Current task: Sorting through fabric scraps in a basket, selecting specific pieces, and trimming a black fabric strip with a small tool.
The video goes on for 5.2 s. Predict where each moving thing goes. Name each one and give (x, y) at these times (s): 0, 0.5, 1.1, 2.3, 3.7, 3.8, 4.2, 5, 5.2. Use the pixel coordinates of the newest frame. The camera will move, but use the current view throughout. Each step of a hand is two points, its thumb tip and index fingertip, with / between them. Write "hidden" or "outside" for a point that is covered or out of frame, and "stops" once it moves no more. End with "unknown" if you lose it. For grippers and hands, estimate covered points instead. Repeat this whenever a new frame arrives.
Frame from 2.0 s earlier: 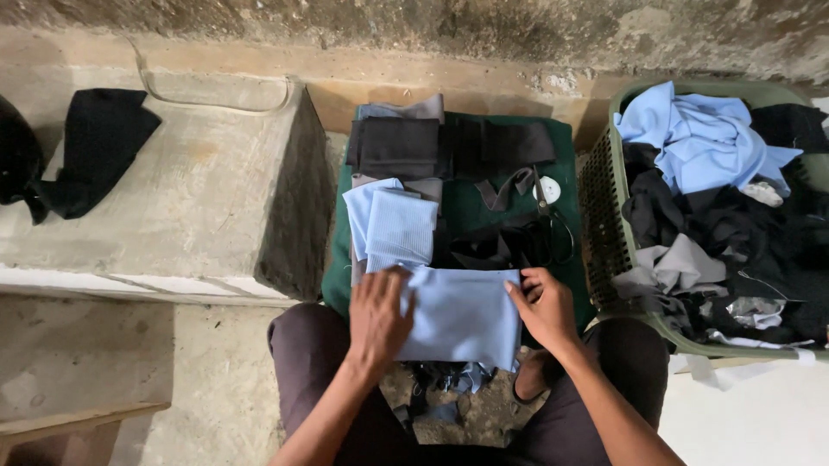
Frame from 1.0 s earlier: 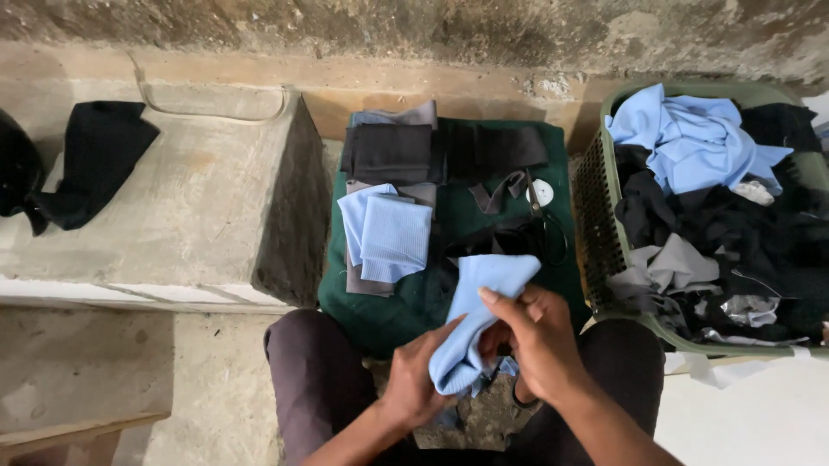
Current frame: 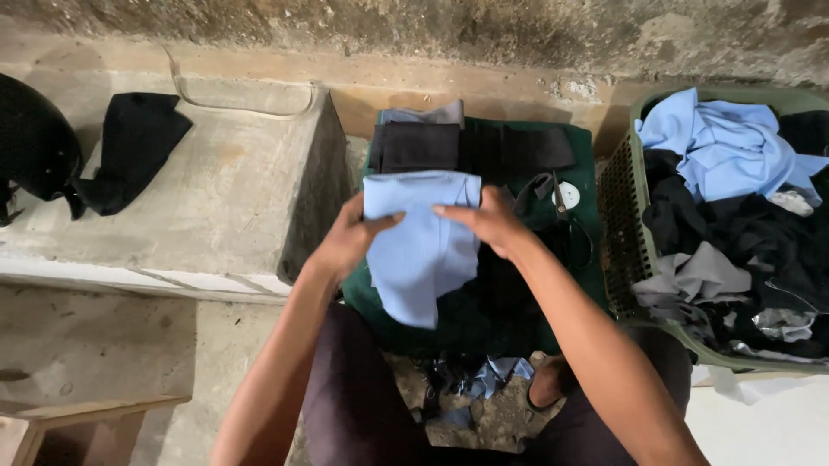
light blue ribbed fabric piece: (421, 239) (409, 194) (417, 218) (453, 196) (204, 111) (209, 109) (216, 111) (258, 126) (258, 126)
stack of folded blue and gray fabric: (420, 227) (420, 227) (420, 227) (429, 212) (201, 134) (207, 125) (211, 129) (256, 156) (256, 156)
long wide black fabric strip: (539, 245) (539, 245) (539, 245) (539, 245) (539, 245) (539, 245) (539, 245) (539, 245) (477, 255)
bundle of narrow black fabric strips: (497, 252) (497, 252) (497, 252) (497, 252) (497, 252) (497, 252) (497, 252) (497, 252) (442, 258)
left hand: (410, 222)/(410, 193) (397, 168)/(400, 154) (398, 218)/(377, 217) (452, 204)/(427, 162) (232, 135)/(230, 109) (244, 144)/(241, 116) (246, 149)/(242, 117) (413, 260)/(406, 235) (445, 281)/(440, 248)
right hand: (433, 216)/(453, 207) (437, 171)/(440, 159) (421, 263)/(429, 234) (501, 199)/(475, 187) (247, 127)/(262, 102) (240, 139)/(239, 117) (241, 144)/(248, 123) (464, 240)/(471, 229) (467, 263)/(483, 237)

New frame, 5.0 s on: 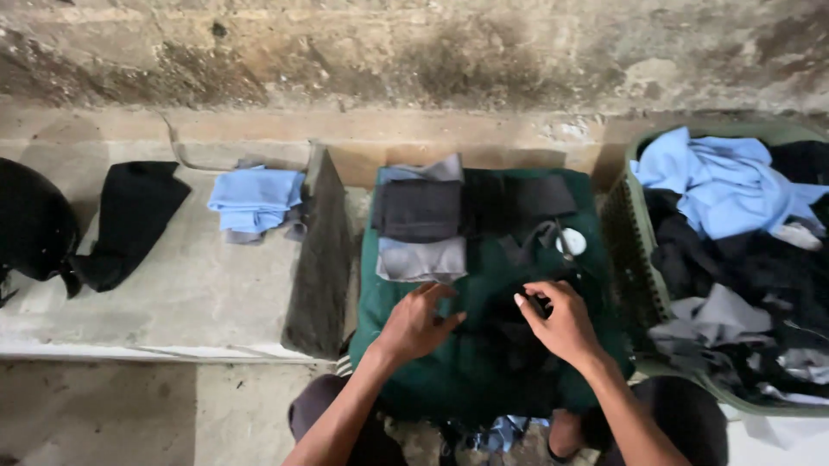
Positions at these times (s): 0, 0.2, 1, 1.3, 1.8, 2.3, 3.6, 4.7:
long wide black fabric strip: (534, 311) (534, 326) (635, 329) (724, 248) outside outside (618, 349) (587, 380)
bundle of narrow black fabric strips: (499, 326) (500, 335) (550, 337) (532, 323) (521, 316) (446, 266) (431, 294) (431, 294)
left hand: (461, 323)/(452, 294) (497, 349)/(489, 311) (568, 382)/(550, 304) (551, 383)/(527, 308) (492, 324)/(504, 304) (454, 281)/(468, 277) (617, 253)/(646, 241) (526, 330)/(575, 407)
right hand: (514, 303)/(520, 291) (519, 330)/(536, 303) (671, 257)/(654, 278) outside outside outside (688, 454)/(610, 438) (590, 415)/(579, 381)

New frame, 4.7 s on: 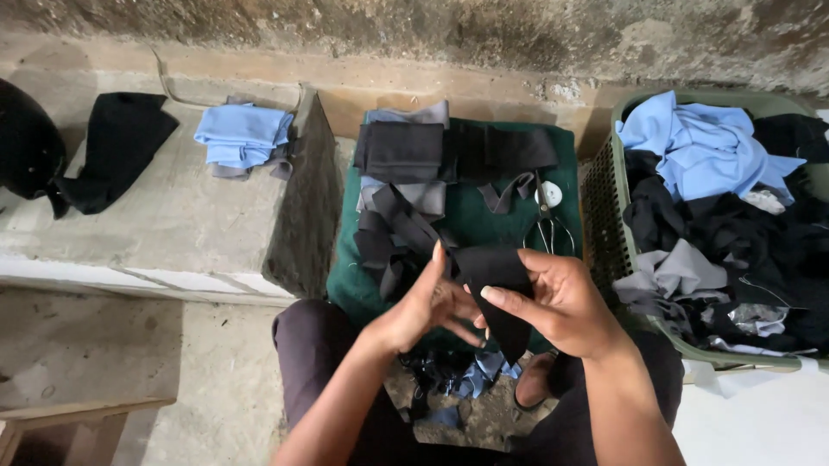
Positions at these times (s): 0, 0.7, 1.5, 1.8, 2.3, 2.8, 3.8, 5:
long wide black fabric strip: (494, 285) (441, 253) (473, 258) (471, 226) (457, 165) (457, 160) (471, 179) (471, 181)
left hand: (440, 244)/(491, 314) (450, 255)/(441, 218) (520, 289)/(485, 177) (515, 257)/(479, 149) (488, 190)/(462, 98) (487, 180)/(467, 89) (513, 208)/(486, 102) (513, 214)/(490, 104)
right hand: (484, 304)/(476, 277) (485, 318)/(481, 313) (553, 324)/(543, 321) (555, 281)/(536, 283) (546, 206)/(534, 213) (555, 245)/(539, 224) (550, 239)/(544, 224) (546, 233)/(537, 230)

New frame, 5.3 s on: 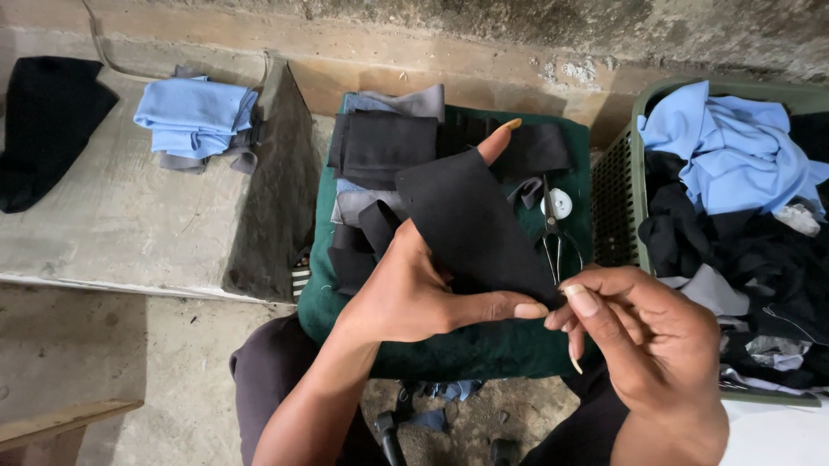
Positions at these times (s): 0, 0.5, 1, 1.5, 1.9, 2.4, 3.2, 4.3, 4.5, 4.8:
long wide black fabric strip: (471, 230) (443, 217) (427, 213) (418, 221) (409, 220) (403, 215) (434, 242) (441, 238) stops
small metal thread snips: (511, 308) (511, 308) (511, 308) (511, 308) (506, 309) (515, 293) (552, 293) (539, 281) stops
left hand: (538, 306)/(497, 130) (522, 264)/(465, 110) (509, 260)/(440, 102) (505, 262)/(430, 103) (500, 263)/(414, 100) (495, 252)/(400, 95) (537, 297)/(431, 113) (544, 291)/(450, 121) stops
right hand: (576, 296)/(565, 285) (551, 239)/(558, 249) (523, 267)/(534, 278) (527, 258)/(560, 231) (524, 270)/(541, 284) (521, 272)/(533, 282) (608, 297)/(569, 309) (592, 296)/(578, 333) (591, 299)/(574, 335) (587, 295)/(585, 343)

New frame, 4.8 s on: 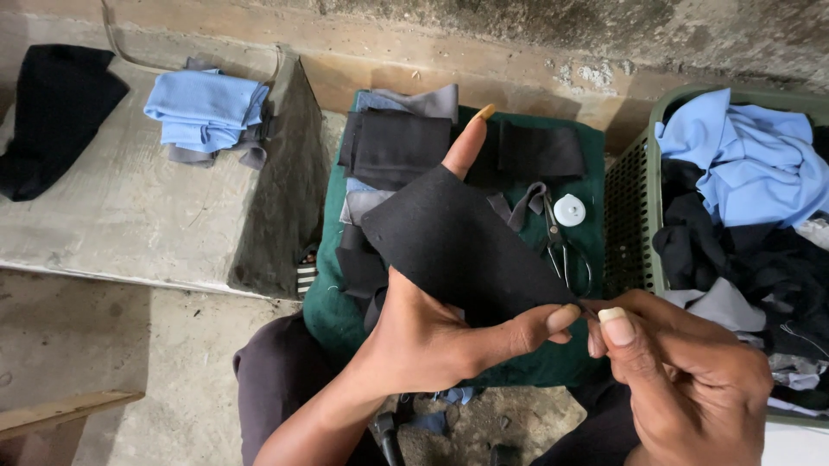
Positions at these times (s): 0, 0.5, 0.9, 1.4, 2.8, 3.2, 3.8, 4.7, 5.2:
long wide black fabric strip: (462, 249) (460, 248) (463, 251) (466, 253) (482, 261) (514, 292) (518, 291) (508, 279) (506, 245)
small metal thread snips: (595, 313) (600, 321) (598, 320) (604, 326) (690, 344) (621, 331) (619, 330) (633, 332) (727, 306)
left hand: (570, 312)/(473, 128) (568, 311)/(474, 121) (576, 317)/(484, 115) (579, 319)/(484, 115) (542, 279)/(525, 251) (574, 328)/(560, 178) (580, 324)/(570, 182) (572, 301)/(546, 161) (533, 249)/(487, 136)
right hand: (608, 310)/(603, 359) (612, 309)/(602, 362) (606, 303)/(606, 367) (603, 321)/(582, 347) (622, 309)/(612, 290) (620, 301)/(574, 292) (612, 302)/(604, 351) (676, 306)/(609, 269) (627, 270)/(626, 270)

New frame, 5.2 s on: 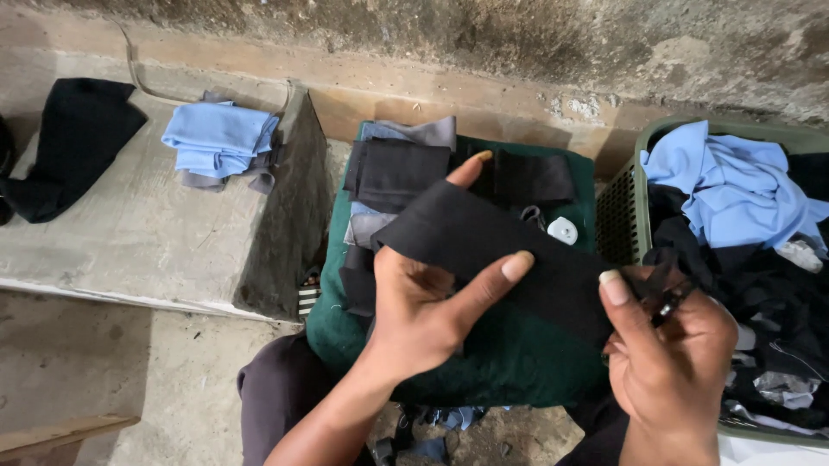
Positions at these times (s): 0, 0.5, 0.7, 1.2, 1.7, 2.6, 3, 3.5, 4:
long wide black fabric strip: (499, 259) (551, 317) (531, 334) (547, 285) (545, 316) (551, 313) (551, 311) (554, 325) (557, 339)
small metal thread snips: (665, 293) (623, 298) (601, 322) (658, 301) (641, 311) (669, 324) (681, 319) (681, 329) (676, 327)
left hand: (521, 259)/(479, 162) (514, 323)/(515, 278) (539, 349)/(558, 320) (550, 302)/(508, 319) (572, 337)/(573, 289) (580, 351)/(574, 271) (578, 351)/(573, 267) (593, 359)/(584, 291) (576, 329)/(584, 283)
right hand: (611, 283)/(610, 284) (575, 303)/(571, 300) (551, 322)/(558, 336) (593, 290)/(602, 311) (591, 291)/(599, 306) (603, 300)/(602, 302) (622, 300)/(618, 328) (620, 294)/(623, 329) (609, 292)/(605, 326)

